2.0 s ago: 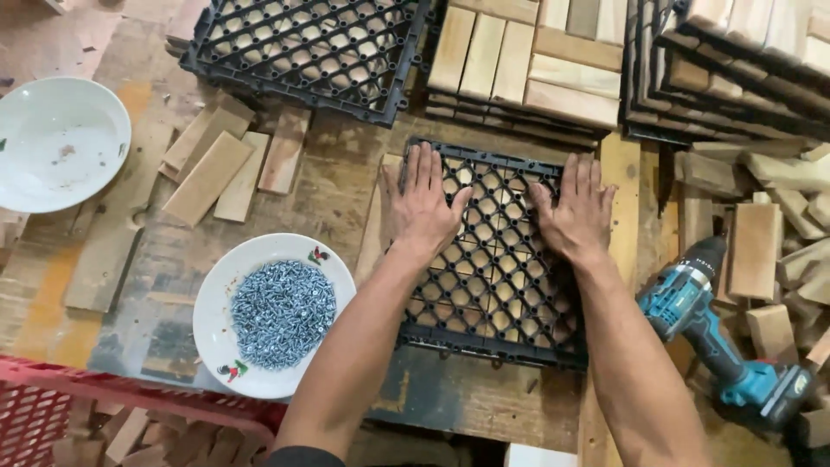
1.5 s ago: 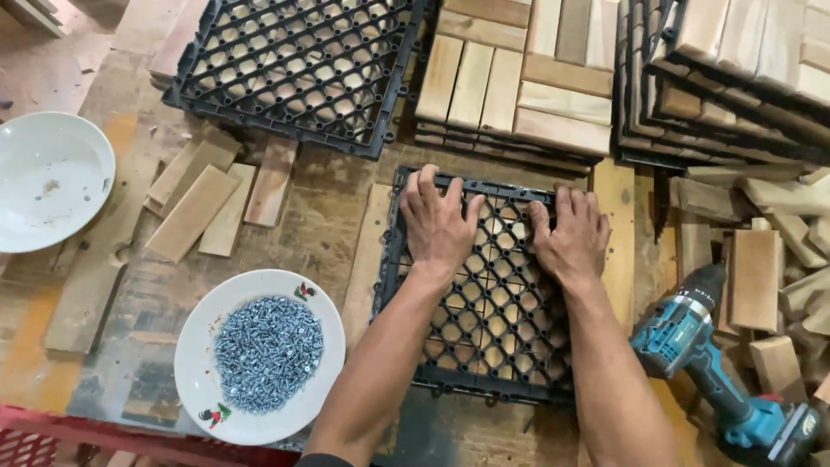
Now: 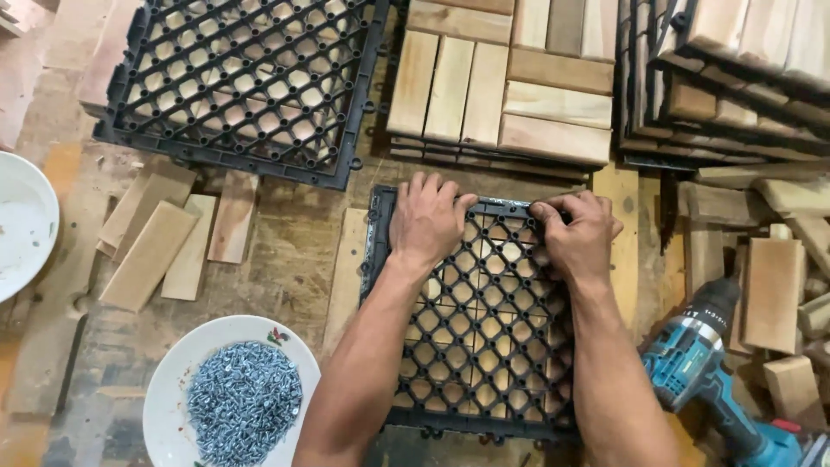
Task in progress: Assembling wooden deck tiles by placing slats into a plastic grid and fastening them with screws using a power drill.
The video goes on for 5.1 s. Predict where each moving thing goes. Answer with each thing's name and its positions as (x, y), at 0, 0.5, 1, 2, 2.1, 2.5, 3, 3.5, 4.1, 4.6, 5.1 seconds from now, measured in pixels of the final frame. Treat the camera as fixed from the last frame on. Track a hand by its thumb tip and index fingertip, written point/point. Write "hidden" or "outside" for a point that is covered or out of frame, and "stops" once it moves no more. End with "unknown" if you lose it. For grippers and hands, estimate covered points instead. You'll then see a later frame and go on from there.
left hand: (474, 197)/(451, 198) (479, 193)/(455, 191) (480, 185)/(460, 185) (476, 207)/(459, 204) (475, 204)/(461, 199) (473, 204)/(455, 185) (479, 174)/(438, 113) (454, 164)/(427, 113) (465, 168)/(422, 111) (462, 182)/(414, 128) (458, 310)/(416, 231)
right hand: (531, 209)/(541, 210) (538, 202)/(551, 202) (535, 193)/(547, 192) (516, 150)/(570, 104) (516, 154)/(565, 107) (477, 154)/(516, 108) (473, 156)/(519, 109) (464, 147)/(510, 101) (568, 231)/(636, 180) (490, 384)/(511, 331) (501, 389)/(533, 322)

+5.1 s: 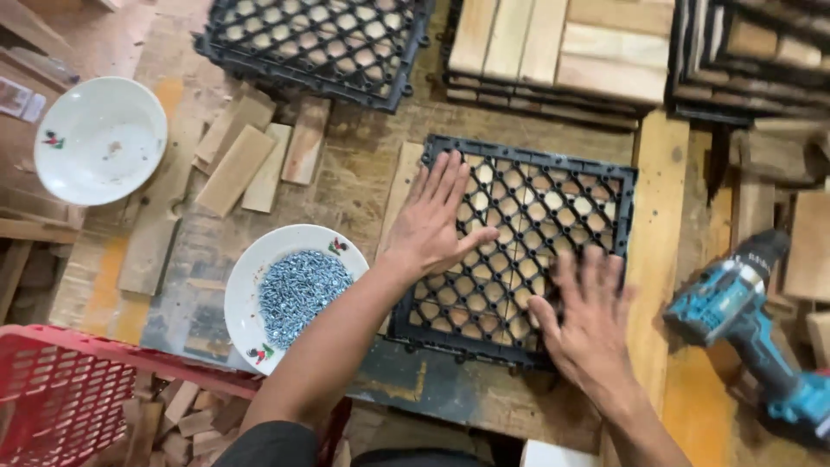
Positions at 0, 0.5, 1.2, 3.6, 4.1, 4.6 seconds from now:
teal and black cordless drill: (735, 318) (735, 318) (743, 322) hidden hidden (617, 389)
handful of small silver screws: hidden hidden hidden (324, 326) (401, 370) hidden
left hand: (498, 231)/(465, 161) (501, 241)/(466, 165) (502, 238)/(468, 165) (329, 298)/(337, 294) (405, 342)/(419, 345) (411, 337)/(418, 383)
right hand: (533, 303)/(569, 245) (546, 210)/(590, 155) (715, 310)/(757, 261) unknown

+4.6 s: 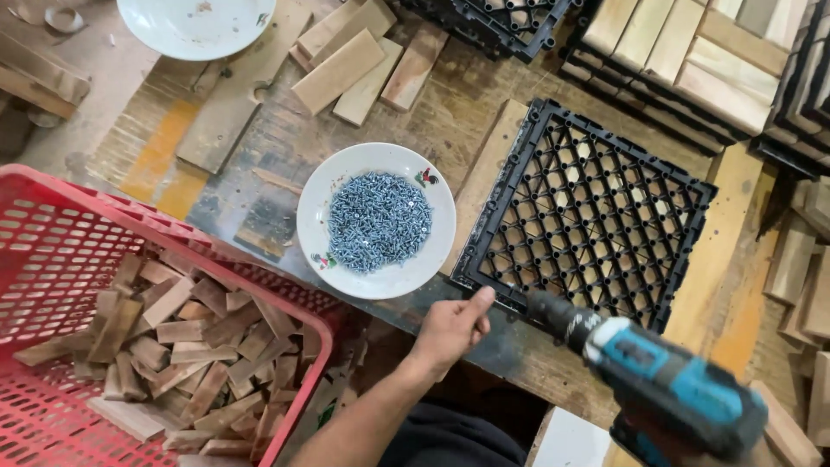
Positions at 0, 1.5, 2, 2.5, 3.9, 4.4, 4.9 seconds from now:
teal and black cordless drill: (655, 383) (675, 362) (653, 409) (635, 449) (645, 344) (739, 383) (728, 395)
handful of small silver screws: hidden hidden (512, 331) (522, 342) hidden (539, 275) (553, 279)
left hand: (490, 287)/(486, 332) (477, 321)/(490, 314) (533, 300)/(536, 308) (538, 308)/(544, 317) (552, 241)/(554, 240) (562, 240)/(571, 255) (581, 251)/(582, 263)
right hand: (644, 399)/(684, 374) (652, 405)/(651, 341) unknown

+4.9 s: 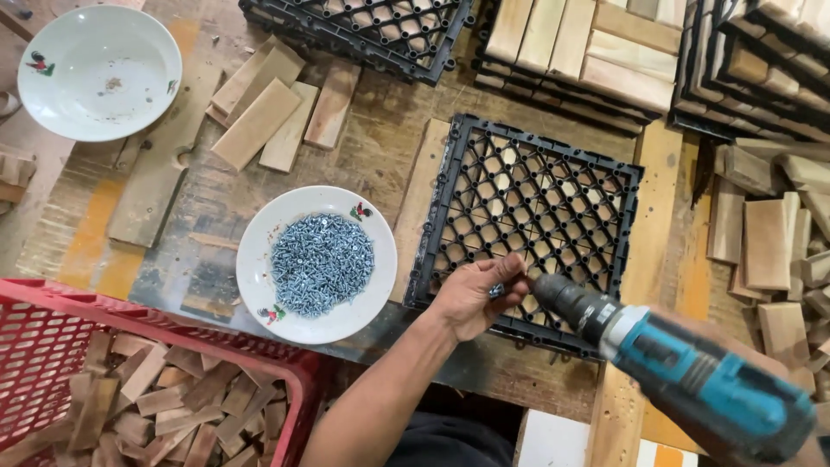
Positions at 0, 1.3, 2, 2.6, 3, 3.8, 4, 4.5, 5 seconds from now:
teal and black cordless drill: (681, 370) (579, 115) (550, 91) (542, 122) (674, 234) (637, 212) (650, 221) (665, 197) (619, 119)
handful of small silver screws: (497, 291) hidden hidden hidden (472, 205) (466, 186) (482, 184) (499, 198) (498, 196)
left hand: (515, 260)/(522, 269) (464, 162)/(461, 166) (459, 164)/(460, 171) (463, 156)/(454, 161) (471, 186)/(482, 176) (481, 153)/(485, 150) (492, 146)/(496, 154) (511, 162)/(525, 175) (505, 168)/(515, 171)
right hand: (707, 377)/(668, 344) (558, 162)/(564, 158) (545, 141)/(544, 115) (547, 165)/(545, 136) (625, 258)/(645, 266) (592, 236)/(608, 244) (601, 243)/(615, 251) (637, 224)/(640, 200) (601, 162)/(606, 150)

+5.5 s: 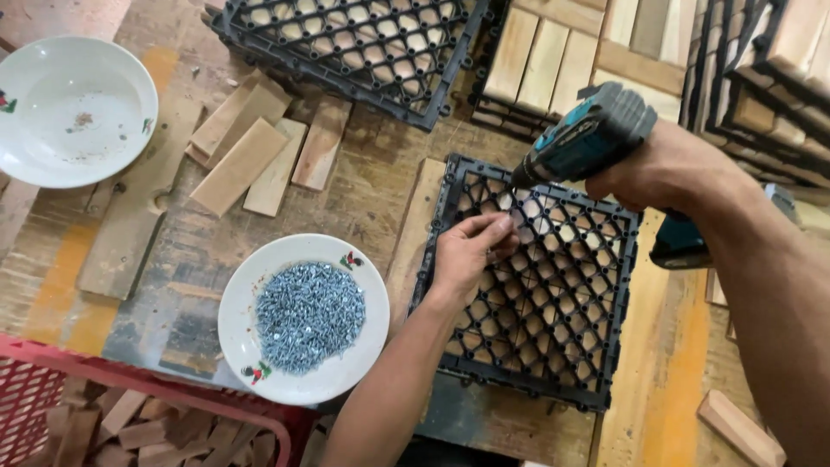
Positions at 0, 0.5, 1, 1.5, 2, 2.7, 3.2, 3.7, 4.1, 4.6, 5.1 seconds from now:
teal and black cordless drill: (597, 140) (662, 280) (683, 338) (680, 342) (680, 351) (652, 217) (633, 171) (650, 245) (701, 366) (689, 381) (703, 240)
handful of small silver screws: (488, 245) (485, 244) (509, 259) (506, 267) (501, 289) (509, 271) (512, 277) (500, 281) (529, 284) (532, 284) (527, 280)
left hand: (508, 225)/(507, 219) (504, 213)/(506, 214) (521, 226)/(530, 230) (517, 236)/(525, 240) (529, 260)/(530, 270) (519, 250)/(531, 240) (532, 255)/(538, 252) (522, 247)/(520, 244) (549, 249)/(547, 253) (564, 254)/(559, 262) (571, 261)/(567, 264)
right hand: (595, 197)/(588, 184) (620, 307)/(655, 261) (634, 350)/(647, 337) (632, 357)/(649, 338) (657, 374)/(661, 348) (624, 257)/(633, 254) (622, 225)/(623, 193) (607, 278)/(630, 245) (647, 377)/(661, 375) (667, 389)/(688, 326) (667, 275)/(676, 272)

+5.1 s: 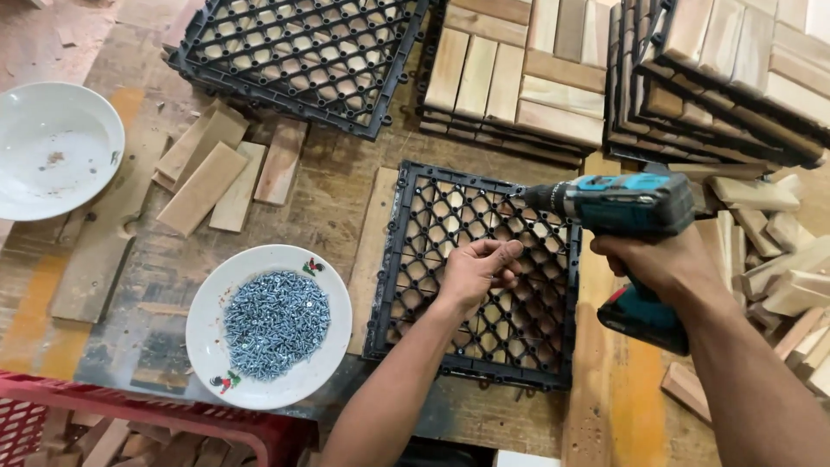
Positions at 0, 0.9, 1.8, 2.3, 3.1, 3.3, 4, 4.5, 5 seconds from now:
teal and black cordless drill: (622, 214) (573, 164) (685, 316) (714, 271) (662, 206) (659, 200) (635, 192) (677, 229) (718, 344)
handful of small silver screws: (481, 271) (475, 265) (509, 260) (528, 257) (525, 267) (522, 269) (519, 267) (538, 272) (558, 278)
left hand: (518, 248)/(517, 253) (485, 233)/(493, 231) (541, 209)/(544, 230) (533, 236)/(549, 236) (536, 246)/(545, 239) (534, 249)/(541, 242) (535, 238)/(531, 239) (539, 231)/(543, 235) (575, 240)/(574, 251)
right hand: (597, 249)/(605, 246) (580, 211)/(574, 188) (637, 312)/(652, 319) (677, 301)/(691, 271) (657, 252)/(657, 228) (656, 250)/(658, 225) (643, 245)/(650, 232) (657, 277)/(671, 253) (668, 358)/(681, 374)

